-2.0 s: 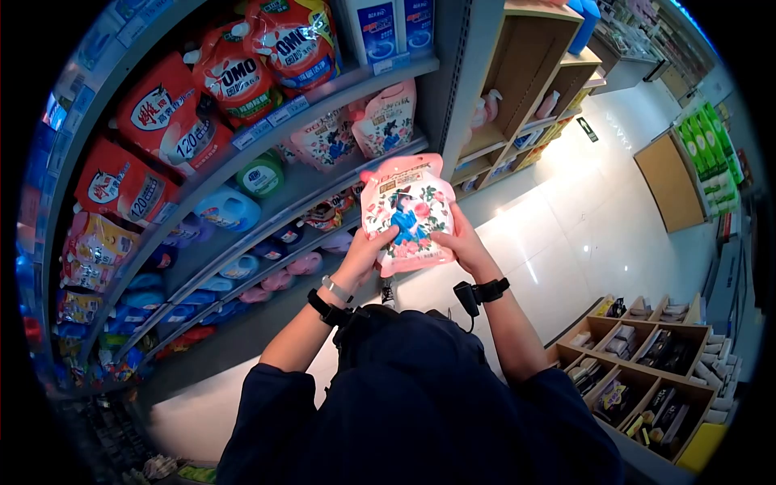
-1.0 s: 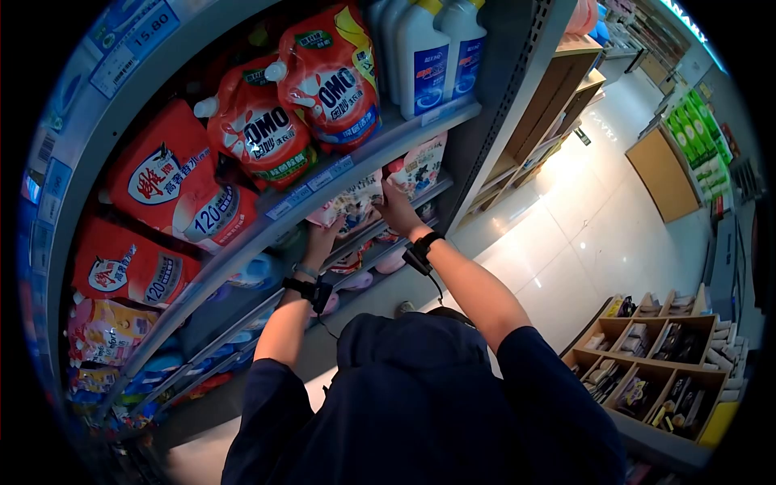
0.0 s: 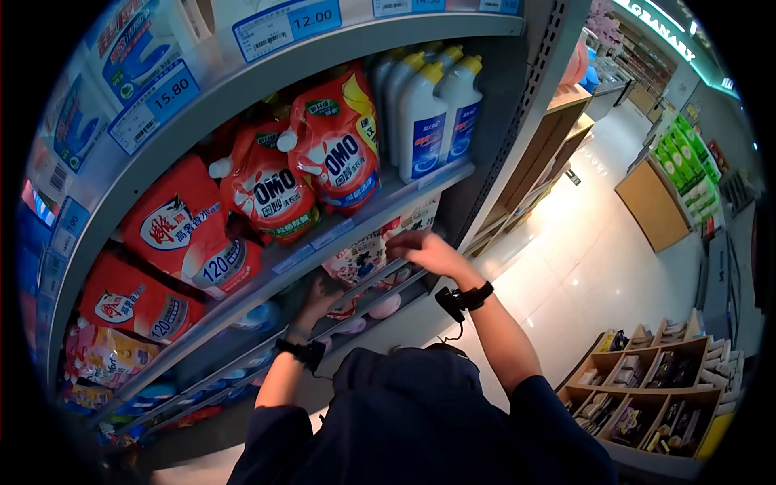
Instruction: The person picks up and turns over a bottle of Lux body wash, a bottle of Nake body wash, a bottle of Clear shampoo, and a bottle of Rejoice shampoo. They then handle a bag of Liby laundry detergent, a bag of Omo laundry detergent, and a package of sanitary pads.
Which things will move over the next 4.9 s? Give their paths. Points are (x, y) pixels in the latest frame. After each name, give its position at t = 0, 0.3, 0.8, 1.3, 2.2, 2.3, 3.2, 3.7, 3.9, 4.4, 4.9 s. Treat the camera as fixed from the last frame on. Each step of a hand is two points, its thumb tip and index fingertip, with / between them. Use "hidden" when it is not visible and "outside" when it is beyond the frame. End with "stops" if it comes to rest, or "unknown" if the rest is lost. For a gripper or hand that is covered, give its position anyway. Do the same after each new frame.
red OMO detergent pouch with blue base: (335, 145) (335, 145) (335, 148) (391, 196) (468, 389) (467, 397) (472, 431) (492, 433) (507, 439) (535, 423) (570, 424)
left hand: (340, 286)/(334, 272) (356, 299)/(356, 279) (333, 204)/(303, 166) (374, 269)/(317, 205) (474, 420)/(466, 404) (472, 422)/(468, 406) (473, 450)/(468, 438) (500, 459)/(493, 449) (512, 460)/(503, 450) (555, 451)/(542, 440) (578, 456)/(563, 424)
right hand: (397, 250)/(389, 244) (466, 136)/(483, 113) (352, 173)/(382, 122) (418, 203)/(428, 176) (505, 423)/(489, 401) (503, 423)/(486, 406) (504, 440)/(489, 433) (525, 438)/(509, 434) (543, 437)/(527, 433) (564, 419)/(547, 416) (598, 429)/(604, 389)

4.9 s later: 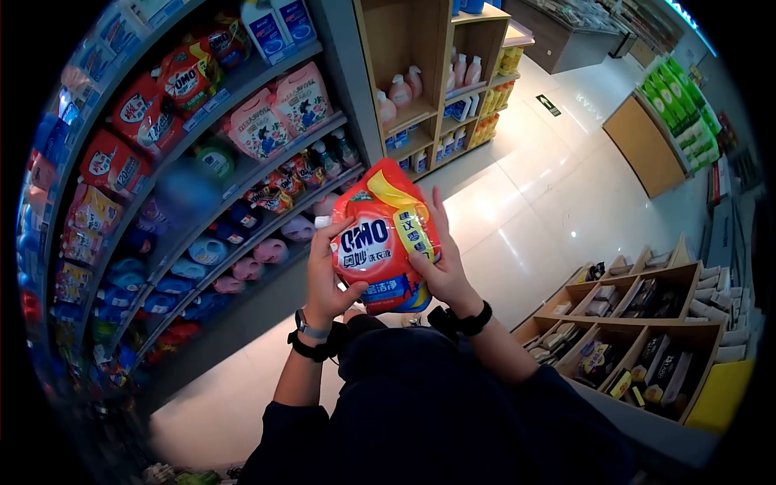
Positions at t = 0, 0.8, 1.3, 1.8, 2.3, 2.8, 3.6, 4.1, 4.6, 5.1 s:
red OMO detergent pouch with blue base: (380, 240) (366, 279) (320, 288) (314, 275) (334, 262) (191, 102) (204, 45) (200, 50) (202, 46) (216, 42)
left hand: (373, 279)/(348, 221) (366, 292)/(356, 260) (325, 299)/(317, 261) (321, 295)/(301, 250) (321, 246)/(334, 245) (209, 129)/(200, 112) (211, 53)/(204, 51) (209, 56)/(207, 56) (204, 66)/(183, 61) (222, 90)/(210, 75)
right hand: (409, 244)/(422, 192) (405, 260)/(397, 240) (371, 257)/(360, 232) (363, 250)/(350, 222) (334, 235)/(333, 237) (222, 118)/(234, 98) (225, 37)/(228, 26) (222, 30)/(227, 13) (241, 70)/(240, 42) (283, 79)/(284, 66)

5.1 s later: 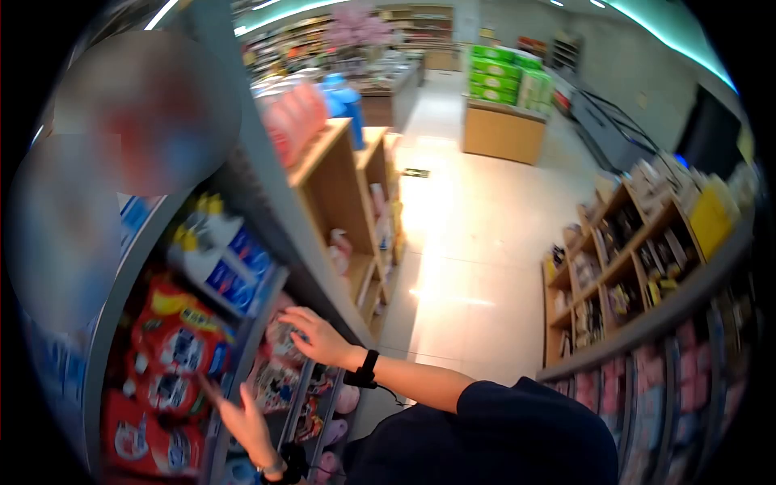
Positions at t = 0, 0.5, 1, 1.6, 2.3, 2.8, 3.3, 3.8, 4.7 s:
left hand: (241, 383)/(203, 369) (312, 349)/(283, 325) (499, 397)/(504, 380) (599, 406)/(604, 399) (533, 467)/(530, 469) (475, 439)/(478, 444) (507, 458)/(502, 460) (554, 451)/(552, 453) (570, 439)/(572, 441)
right hand: (295, 332)/(285, 316) (522, 335)/(521, 328) (618, 427)/(619, 421) outside outside (470, 474)/(473, 469) outside/(503, 483) outside/(545, 484) (585, 454)/(590, 460)

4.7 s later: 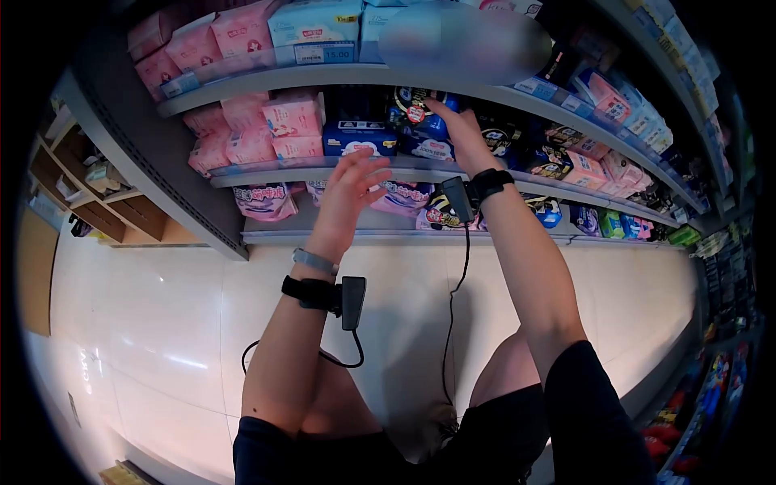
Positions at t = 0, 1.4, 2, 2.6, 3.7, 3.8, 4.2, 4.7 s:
black and blue rectangular sanitary pad pack: (422, 121) (453, 181) (519, 148) (499, 147) (498, 141) (503, 152) stops
black, gold and pink sanitary pad bag: hidden (426, 101) (426, 101) (426, 101) (426, 101) (426, 101) (406, 98) (365, 178)
left hand: (363, 153)/(372, 145) (374, 208)/(375, 193) (392, 204)/(398, 201) (388, 213)/(398, 213) (387, 229)/(396, 229) (384, 223)/(394, 224) (349, 212)/(363, 213) (338, 188)/(352, 183)
right hand: (427, 99)/(444, 92) (469, 189)/(482, 166) (520, 160)/(550, 136) (513, 161)/(530, 129) (477, 149)/(495, 109) (457, 124)/(470, 83) (433, 101)/(430, 81) (414, 205)/(390, 172)

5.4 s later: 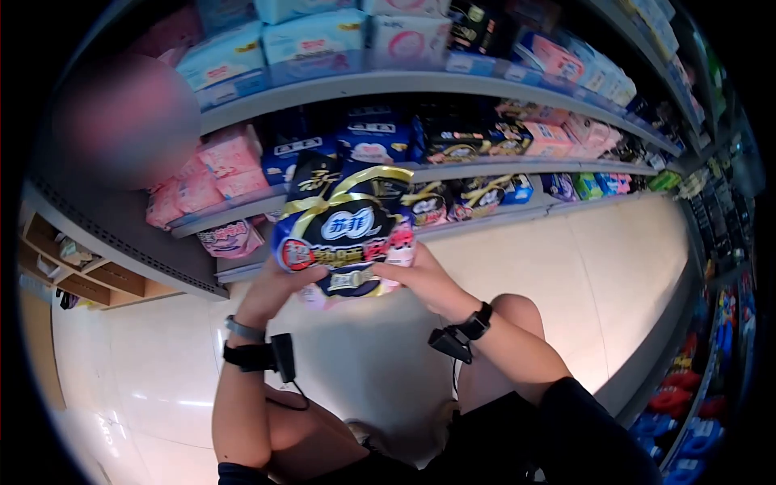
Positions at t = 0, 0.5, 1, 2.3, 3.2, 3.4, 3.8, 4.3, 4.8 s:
black, gold and pink sanitary pad bag: (346, 233) (340, 325) (327, 295) (345, 261) (351, 216) stops
left hand: (321, 268)/(316, 233) (312, 318)/(314, 314) (290, 284)/(298, 288) (234, 268)/(242, 259) (290, 296)/(291, 287) (326, 307)/(328, 303) (326, 298)/(329, 293) (316, 272)/(325, 259) (284, 242)/(280, 202)
right hand: (374, 264)/(371, 251) (374, 331)/(363, 317) (361, 307)/(354, 301) (367, 273)/(363, 275) (373, 223)/(395, 193) (369, 242)/(383, 213) (351, 247)/(354, 221) (362, 238)/(363, 206) (389, 216)/(394, 172)

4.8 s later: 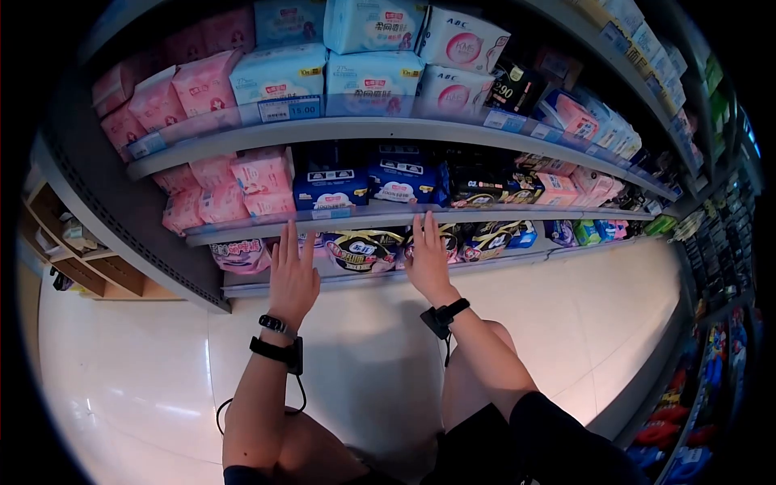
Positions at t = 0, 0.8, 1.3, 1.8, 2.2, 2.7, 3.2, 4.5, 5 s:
left hand: (307, 267)/(309, 228) (312, 251)/(311, 238) (303, 248)/(311, 239) (306, 255)/(310, 248) (312, 258)/(313, 248) (313, 275)/(314, 256) (304, 266)/(303, 234) (294, 264)/(299, 228) (295, 269)/(299, 227)
right hand: (408, 253)/(418, 212) (413, 253)/(422, 217) (411, 258)/(415, 217) (478, 205)/(495, 189) (444, 198)/(469, 166) (459, 213)/(468, 186) (420, 253)/(425, 214) (428, 257)/(422, 219) (422, 259)/(417, 218)

